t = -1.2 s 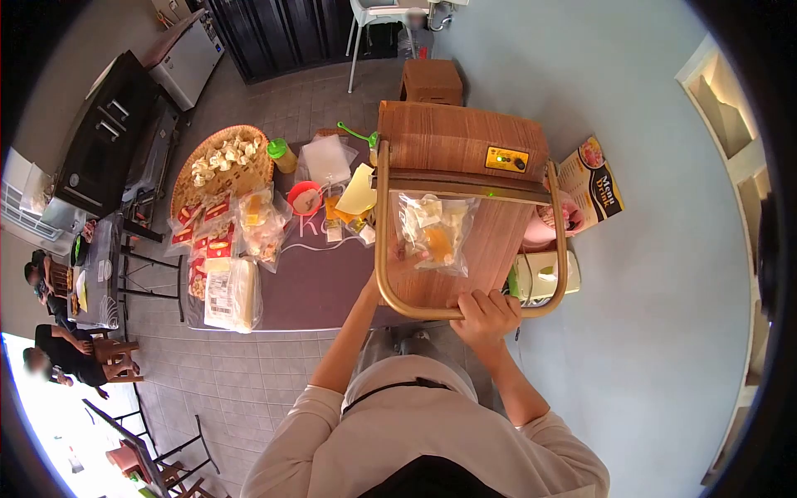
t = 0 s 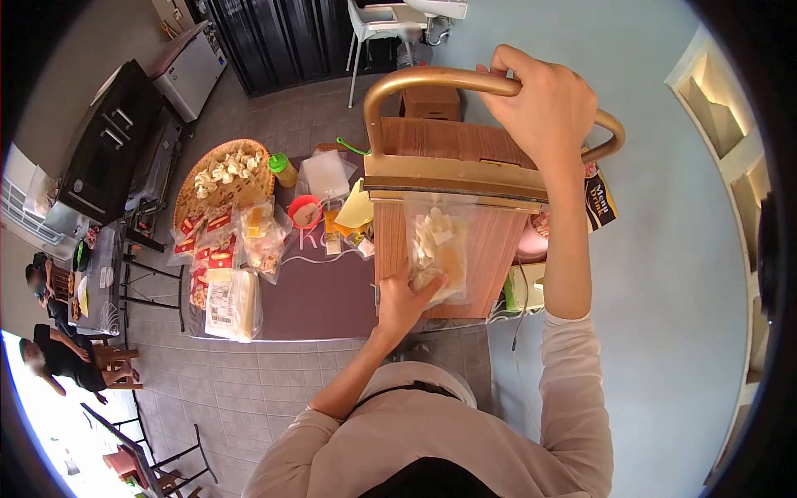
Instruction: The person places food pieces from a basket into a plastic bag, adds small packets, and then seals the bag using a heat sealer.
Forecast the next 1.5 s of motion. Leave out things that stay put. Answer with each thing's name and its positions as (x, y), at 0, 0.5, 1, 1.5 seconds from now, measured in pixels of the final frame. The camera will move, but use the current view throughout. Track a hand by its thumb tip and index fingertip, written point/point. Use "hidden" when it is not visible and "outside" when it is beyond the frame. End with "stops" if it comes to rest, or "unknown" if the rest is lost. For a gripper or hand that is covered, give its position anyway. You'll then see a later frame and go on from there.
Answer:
gold heat sealer handle: (496, 85) (499, 95) (499, 99) (497, 117)
left hand: (441, 276)/(424, 263) (439, 282)/(426, 269) (425, 268)/(418, 251) (425, 266)/(419, 250)
right hand: (480, 66)/(512, 81) (488, 77)/(510, 88) (491, 83)/(511, 93) (489, 92)/(519, 112)

